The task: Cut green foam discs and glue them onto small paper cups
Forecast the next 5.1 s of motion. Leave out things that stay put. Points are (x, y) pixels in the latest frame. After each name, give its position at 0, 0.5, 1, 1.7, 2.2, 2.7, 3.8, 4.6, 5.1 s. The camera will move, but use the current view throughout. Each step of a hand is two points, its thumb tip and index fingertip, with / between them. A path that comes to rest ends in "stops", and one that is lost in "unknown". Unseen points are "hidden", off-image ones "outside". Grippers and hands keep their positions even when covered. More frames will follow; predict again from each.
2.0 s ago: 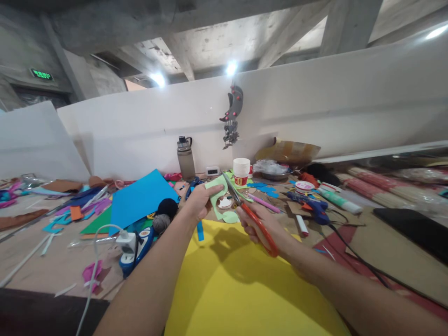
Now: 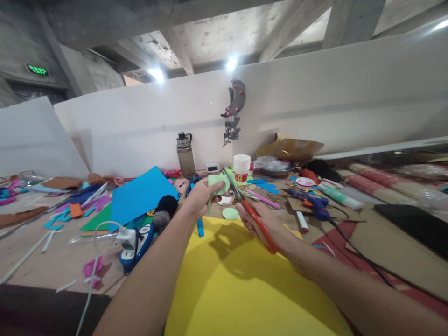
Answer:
scissors with red and yellow handles: (247, 208) (247, 208) (247, 210) (254, 197) (242, 208) hidden (245, 206) stops
light green foam disc: (219, 183) (218, 183) (215, 185) (230, 167) (214, 177) (218, 180) stops
left hand: (228, 182)/(226, 183) (227, 183)/(226, 184) (221, 184)/(221, 183) (216, 173)/(225, 168) (221, 175)/(218, 178) (228, 179)/(224, 179) (228, 177)/(225, 178) (231, 178)/(228, 181) (232, 178)/(228, 180)

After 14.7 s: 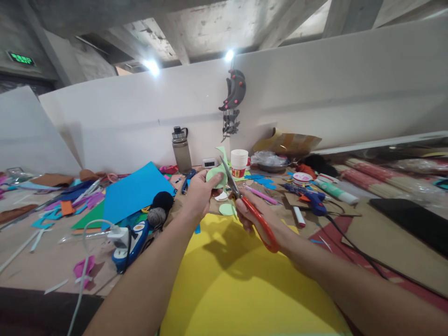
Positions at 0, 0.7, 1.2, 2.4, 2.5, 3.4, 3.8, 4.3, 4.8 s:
scissors with red and yellow handles: (244, 200) (245, 200) (244, 200) (244, 200) (244, 200) (243, 202) (243, 203) (240, 219) (227, 248)
light green foam disc: (216, 176) (214, 177) (213, 177) (216, 178) (216, 178) (212, 177) (211, 178) (180, 163) (184, 167)
light green foam offcut: hidden hidden hidden (232, 166) (232, 166) (225, 196) (224, 200) (210, 203) (210, 203)
left hand: (227, 172)/(222, 174) (225, 173)/(220, 176) (225, 172)/(220, 175) (227, 174)/(225, 176) (226, 174)/(225, 176) (221, 171)/(219, 178) (220, 171)/(220, 176) (188, 161)/(185, 161) (188, 165)/(185, 165)
right hand: (233, 204)/(236, 204) (231, 208)/(237, 206) (231, 208)/(237, 206) (234, 203)/(237, 206) (234, 203)/(237, 206) (231, 204)/(237, 208) (232, 199)/(240, 213) (229, 217)/(228, 214) unknown

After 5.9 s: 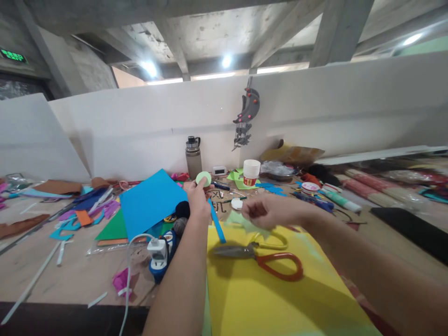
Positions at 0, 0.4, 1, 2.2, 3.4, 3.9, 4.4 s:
light green foam disc: (203, 179) (228, 179) (251, 193) (256, 194) (243, 189) stops
blue hot glue gun: (322, 203) (322, 203) (322, 203) (322, 203) hidden hidden (320, 181)
left hand: (207, 175)/(203, 178) (233, 179)/(226, 179) (257, 195)/(249, 192) (256, 193)/(250, 187) (245, 189)/(237, 186) (242, 189)/(235, 186) (241, 189)/(235, 187)
right hand: (254, 224)/(246, 227) (253, 259)/(250, 262) (255, 198)/(251, 196) (263, 193)/(257, 192) (302, 189)/(302, 190) unknown

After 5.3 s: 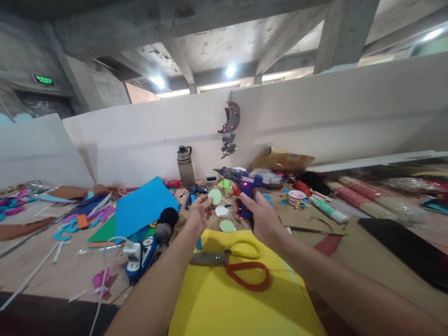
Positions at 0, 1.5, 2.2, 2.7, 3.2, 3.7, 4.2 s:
light green foam disc: (215, 196) (234, 210) (235, 211) (236, 211) (237, 209) (222, 197) (218, 196)
blue hot glue gun: (246, 185) (256, 195) (257, 195) (256, 195) (255, 196) (255, 200) (250, 201)
left hand: (214, 197)/(211, 195) (232, 208)/(233, 205) (233, 210)/(234, 206) (236, 211)/(236, 203) (239, 216)/(239, 204) (227, 202)/(222, 194) (225, 200)/(217, 189)
right hand: (239, 193)/(237, 192) (239, 209)/(244, 203) (240, 209)/(243, 203) (240, 209)/(243, 203) (239, 210)/(243, 202) (245, 205)/(243, 202) (242, 208)/(239, 203)

